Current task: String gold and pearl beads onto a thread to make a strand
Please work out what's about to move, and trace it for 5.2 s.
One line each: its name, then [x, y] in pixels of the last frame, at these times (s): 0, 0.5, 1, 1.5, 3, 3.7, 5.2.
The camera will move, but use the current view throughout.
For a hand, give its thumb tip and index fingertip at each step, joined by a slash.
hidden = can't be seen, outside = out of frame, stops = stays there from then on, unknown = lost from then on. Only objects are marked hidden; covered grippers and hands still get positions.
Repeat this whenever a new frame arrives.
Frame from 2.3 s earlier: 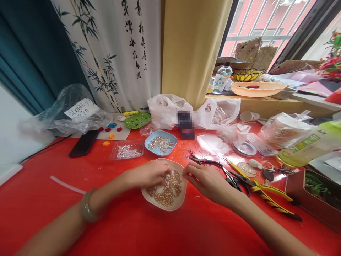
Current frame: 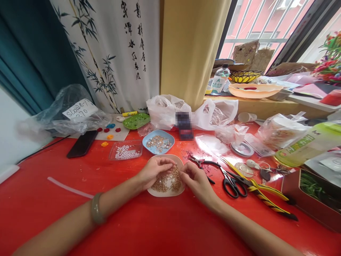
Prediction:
left hand: [175, 165]/[175, 164] [175, 166]/[175, 164] [177, 167]/[176, 166] [176, 166]/[174, 165] [167, 170]/[169, 172] [175, 169]/[175, 169] [175, 167]/[173, 166]

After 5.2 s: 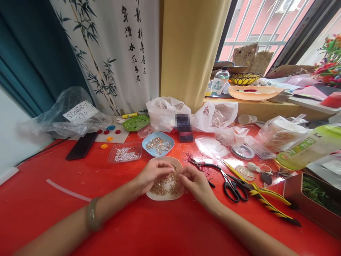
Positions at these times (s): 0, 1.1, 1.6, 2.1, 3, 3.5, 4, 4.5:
small clear bag of metal beads: [145, 131] [145, 131] [145, 131] [150, 126] [156, 120] [162, 129] [159, 136] [159, 136]
left hand: [174, 170]/[172, 168] [169, 162]/[169, 160] unknown

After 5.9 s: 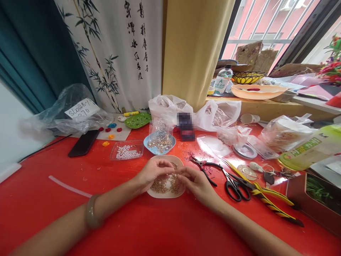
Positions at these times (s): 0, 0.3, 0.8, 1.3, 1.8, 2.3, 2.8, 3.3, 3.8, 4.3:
thin beading thread: [176, 172] [177, 174] [188, 161] [195, 161] [194, 161] [195, 160] [197, 156] [175, 168] [182, 167] [183, 166]
left hand: [175, 169]/[174, 170] [177, 171]/[175, 172] [155, 143]/[153, 143] [138, 134]/[137, 133] [138, 135]/[136, 134] [138, 135]/[137, 134] [152, 142]/[150, 142] [174, 166]/[171, 166] [172, 170]/[173, 172] [175, 178]/[178, 178]
right hand: [177, 176]/[174, 175] [177, 176]/[177, 180] [191, 165]/[191, 167] [200, 162]/[200, 166] [200, 161]/[198, 165] [201, 164]/[203, 167] [204, 156]/[199, 158] [178, 174]/[174, 170] [185, 167]/[184, 170] [187, 164]/[185, 163]

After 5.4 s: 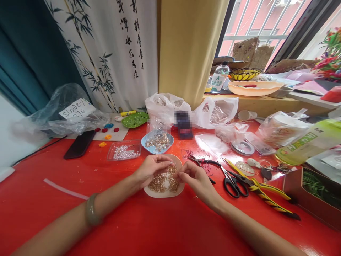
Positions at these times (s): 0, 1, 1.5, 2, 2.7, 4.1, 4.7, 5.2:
left hand: [172, 163]/[172, 162] [161, 166]/[163, 168] [166, 176]/[166, 177] [164, 177]/[164, 179] [172, 167]/[173, 167] [172, 165]/[170, 163] [173, 166]/[171, 165] [168, 164]/[168, 163]
right hand: [179, 174]/[181, 177] [176, 169]/[178, 174] [176, 168]/[178, 174] [176, 169]/[178, 174] [175, 173]/[173, 171] [177, 176]/[180, 180] [176, 176]/[179, 181] [176, 170]/[177, 177]

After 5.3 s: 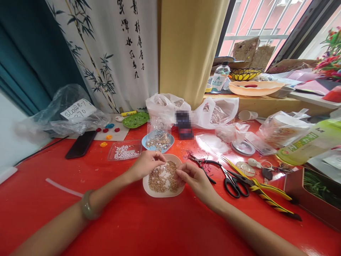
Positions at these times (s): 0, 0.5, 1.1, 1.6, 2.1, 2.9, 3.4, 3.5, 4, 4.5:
left hand: [165, 163]/[166, 163] [165, 167]/[167, 168] [171, 162]/[171, 162] [171, 163]/[170, 161] [171, 164]/[171, 162] [171, 172]/[173, 170] [172, 182]/[173, 183] [173, 185]/[174, 185] [172, 171]/[173, 174] [172, 163]/[171, 161]

